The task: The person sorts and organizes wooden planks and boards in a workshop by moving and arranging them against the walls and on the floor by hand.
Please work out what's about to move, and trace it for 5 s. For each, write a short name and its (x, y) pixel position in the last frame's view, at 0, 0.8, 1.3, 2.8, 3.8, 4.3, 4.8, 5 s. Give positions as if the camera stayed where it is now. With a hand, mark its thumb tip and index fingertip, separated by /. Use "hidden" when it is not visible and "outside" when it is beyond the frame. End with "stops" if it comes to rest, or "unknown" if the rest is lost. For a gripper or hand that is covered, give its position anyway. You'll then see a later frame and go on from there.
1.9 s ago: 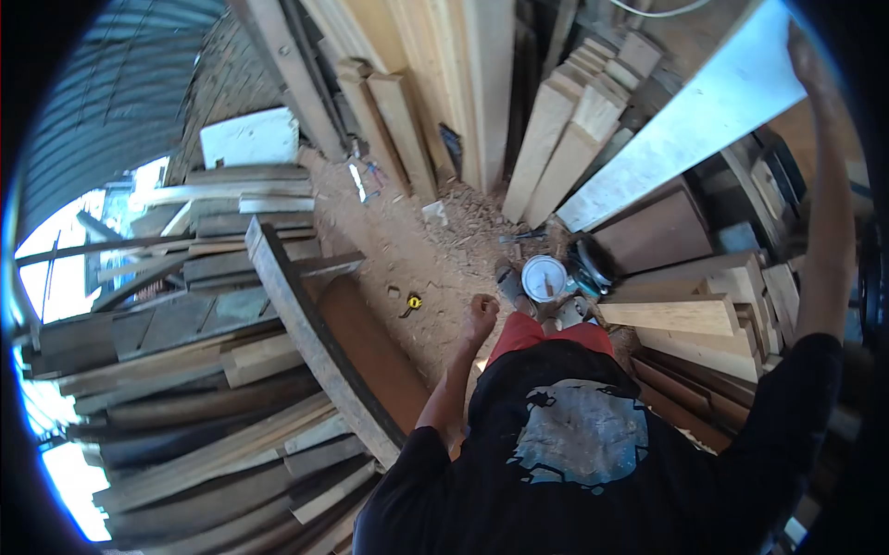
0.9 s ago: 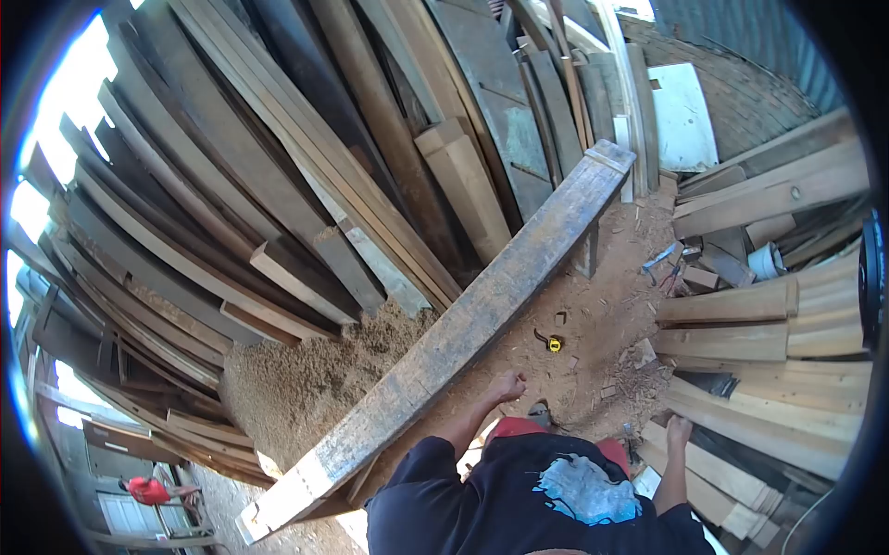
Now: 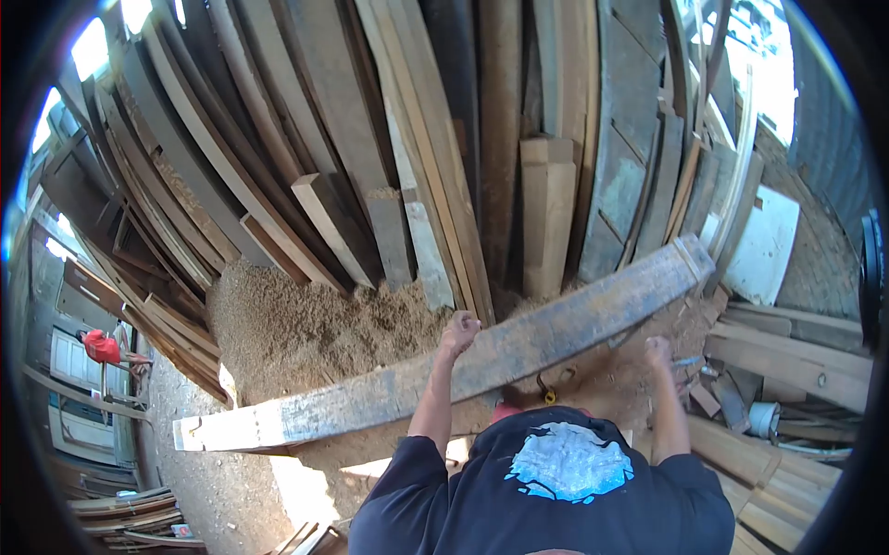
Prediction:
pale yellow wooden plank with dark knots: (407, 139) (407, 139) (391, 63) (369, 67) (387, 122) (376, 75) stops
left hand: (477, 321)/(469, 315) (417, 129)/(386, 120) (416, 127)/(388, 112) (426, 109)/(403, 111) (393, 125)/(385, 115) (416, 104)/(391, 99) stops
right hand: (646, 339)/(647, 345) (585, 311)/(590, 315) (560, 275)/(563, 277) (492, 198)/(493, 193) (471, 141)/(472, 134) (504, 181)/(503, 175) (515, 191)/(516, 184) (534, 199)/(534, 194)

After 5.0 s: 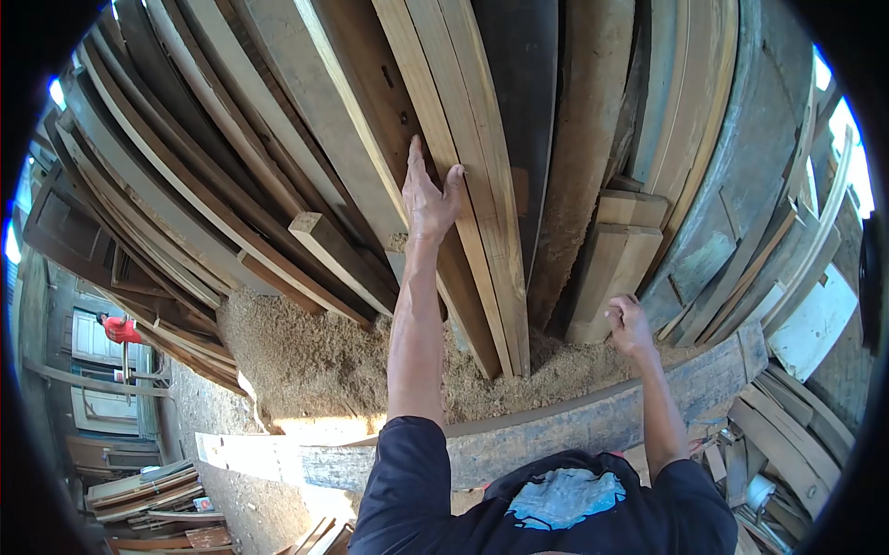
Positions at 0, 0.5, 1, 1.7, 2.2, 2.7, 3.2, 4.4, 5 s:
pale yellow wooden plank with dark knots: (379, 111) (379, 111) (379, 111) (381, 104) (348, 224) (435, 298) (603, 362) (575, 76) (505, 115)
wide orange-brown wooden plank: (428, 111) (428, 111) (422, 81) (431, 124) stops
left hand: (461, 164)/(412, 137) (468, 171)/(431, 151) (451, 137)/(426, 122) (406, 158)/(389, 152) (431, 323)/(407, 281) (475, 427)/(476, 322) (554, 494)/(502, 325) (560, 296)/(504, 243) (468, 232)/(445, 221)
right hand: (610, 314)/(612, 304) (556, 269)/(565, 243) (470, 148)/(494, 110) (477, 167)/(485, 128) (318, 276)/(377, 95) (320, 528)/(461, 234) (592, 440)/(635, 280) (595, 112)/(576, 54) (497, 136)/(522, 100)

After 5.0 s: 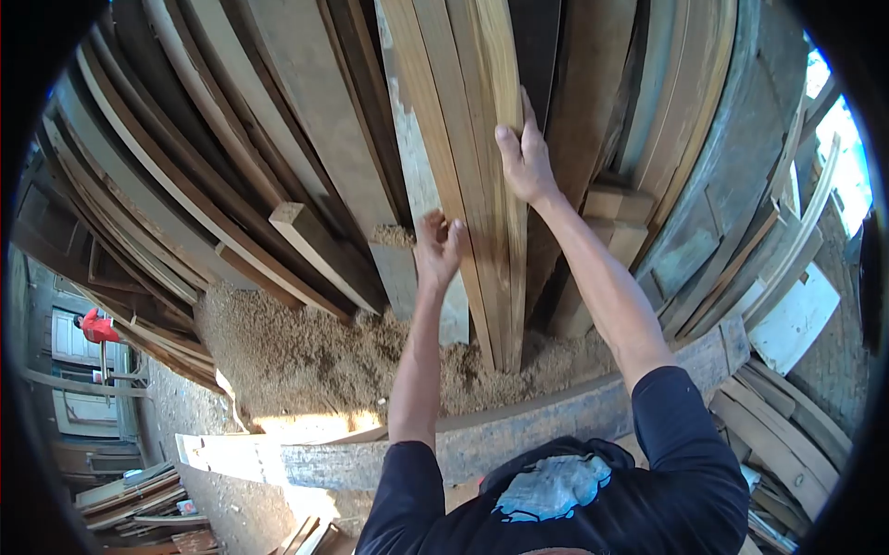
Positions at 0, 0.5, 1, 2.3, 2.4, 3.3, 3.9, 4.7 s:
pale yellow wooden plank with dark knots: (506, 104) (507, 106) (508, 108) (504, 80) stops
wide orange-brown wooden plank: (428, 111) (428, 111) (428, 111) (420, 78) (423, 84) (406, 165) (309, 201) (266, 300)
left hand: (459, 222)/(435, 211) (462, 129)/(420, 81) (448, 104)/(411, 61) (436, 87)/(388, 73) (435, 96)/(403, 84) (405, 128)/(393, 120) (325, 245)/(309, 228) (267, 382)/(273, 325)
right hand: (499, 124)/(522, 91) (493, 130)/(519, 100) (486, 140)/(517, 104) (450, 215)/(465, 181) (448, 217)/(463, 186) (458, 202)/(443, 195) (404, 254)/(412, 212) (406, 350)/(379, 305)

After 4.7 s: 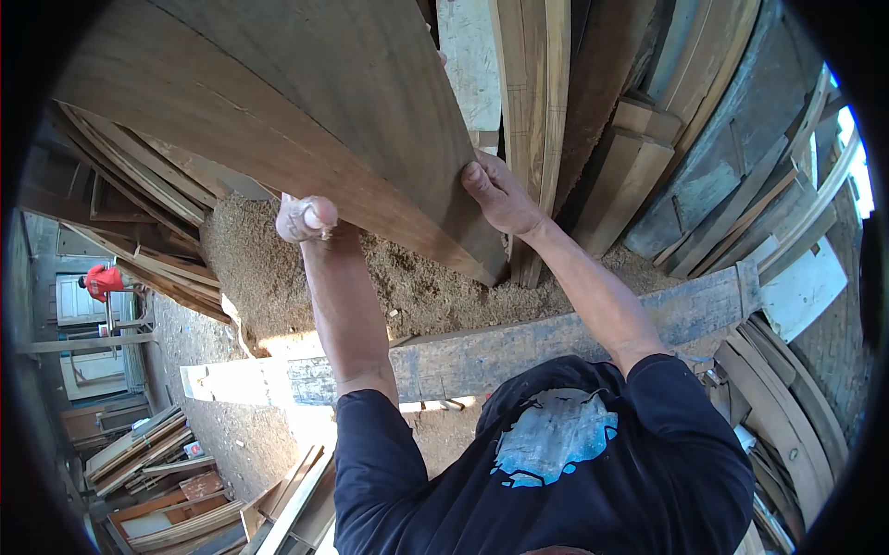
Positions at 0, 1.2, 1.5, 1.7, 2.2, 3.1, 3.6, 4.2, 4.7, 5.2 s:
wide orange-brown wooden plank: (313, 111) (713, 128) (703, 134) (665, 65) outside (562, 14) (575, 17) (557, 60) stops
right hand: (467, 170)/(429, 142) (740, 95)/(652, 61) (702, 102)/(655, 64) (666, 101)/(621, 87) (661, 70)/(631, 40) (569, 53)/(586, 34) (635, 162)/(633, 157) (670, 268)/(672, 262) (642, 261)/(644, 259) (641, 307)/(641, 314)

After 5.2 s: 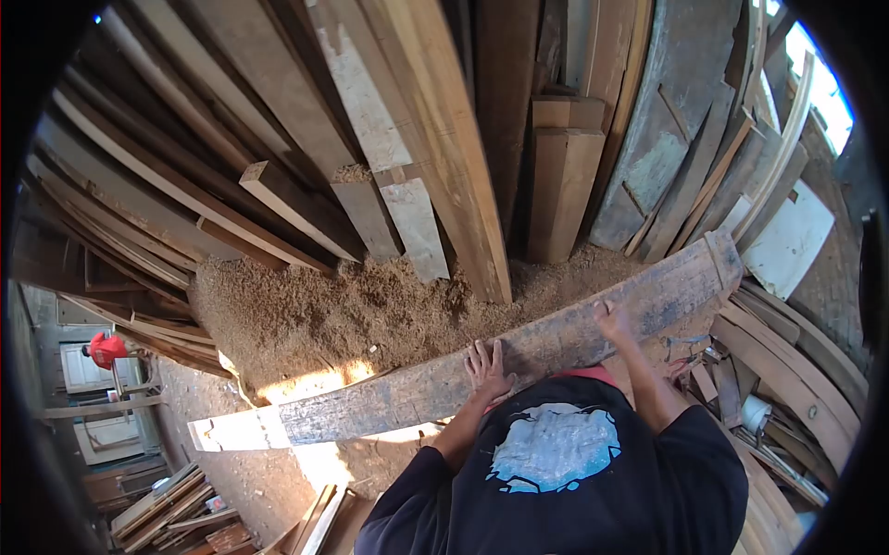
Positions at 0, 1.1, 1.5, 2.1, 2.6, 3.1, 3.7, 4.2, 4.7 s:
wide orange-brown wooden plank: (444, 97) (444, 97) (444, 97) (441, 45) (414, 39) (375, 113) (438, 1) outside outside
left hand: (514, 374)/(497, 342) (435, 167)/(390, 153) (447, 92)/(377, 69) (455, 49)/(403, 43) (475, 86)/(406, 73) (468, 100)/(370, 69) (459, 15)/outside (463, 2)/outside outside
right hand: (596, 304)/(600, 311) (496, 155)/(502, 127) (458, 38)/(458, 38) (465, 67)/(466, 79) (481, 92)/(472, 101) (490, 130)/(436, 157) (486, 64)/(452, 105) (484, 56)/(453, 73) (472, 81)/(473, 78)

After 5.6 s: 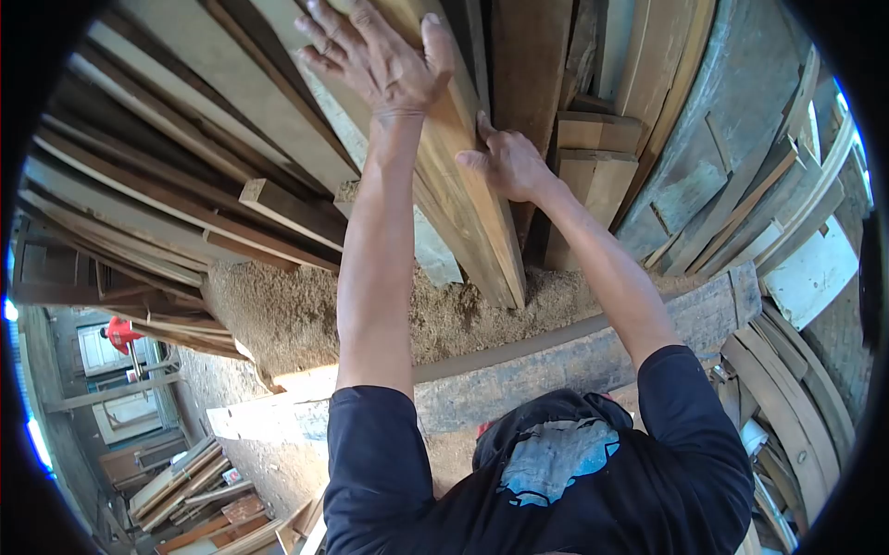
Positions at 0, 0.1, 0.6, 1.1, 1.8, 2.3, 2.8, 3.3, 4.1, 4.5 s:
wide orange-brown wooden plank: (444, 97) (395, 113) hidden hidden hidden hidden hidden hidden hidden hidden
left hand: (444, 25)/outside (430, 23)/outside (398, 127)/(334, 117) (454, 77)/(343, 52) (454, 82)/(352, 57) (370, 56)/(354, 51) (373, 70)/(363, 63) (478, 376)/(469, 348) (470, 418)/(473, 384) (526, 425)/(530, 403)
right hand: (458, 158)/(490, 120) (464, 157)/(485, 124) (591, 353)/(603, 349) (594, 361)/(600, 359) (575, 329)/(581, 325) (422, 92)/(445, 52) (429, 100)/(449, 65) (602, 367)/(606, 370) (594, 443)/(594, 443) (579, 482)/(585, 473)

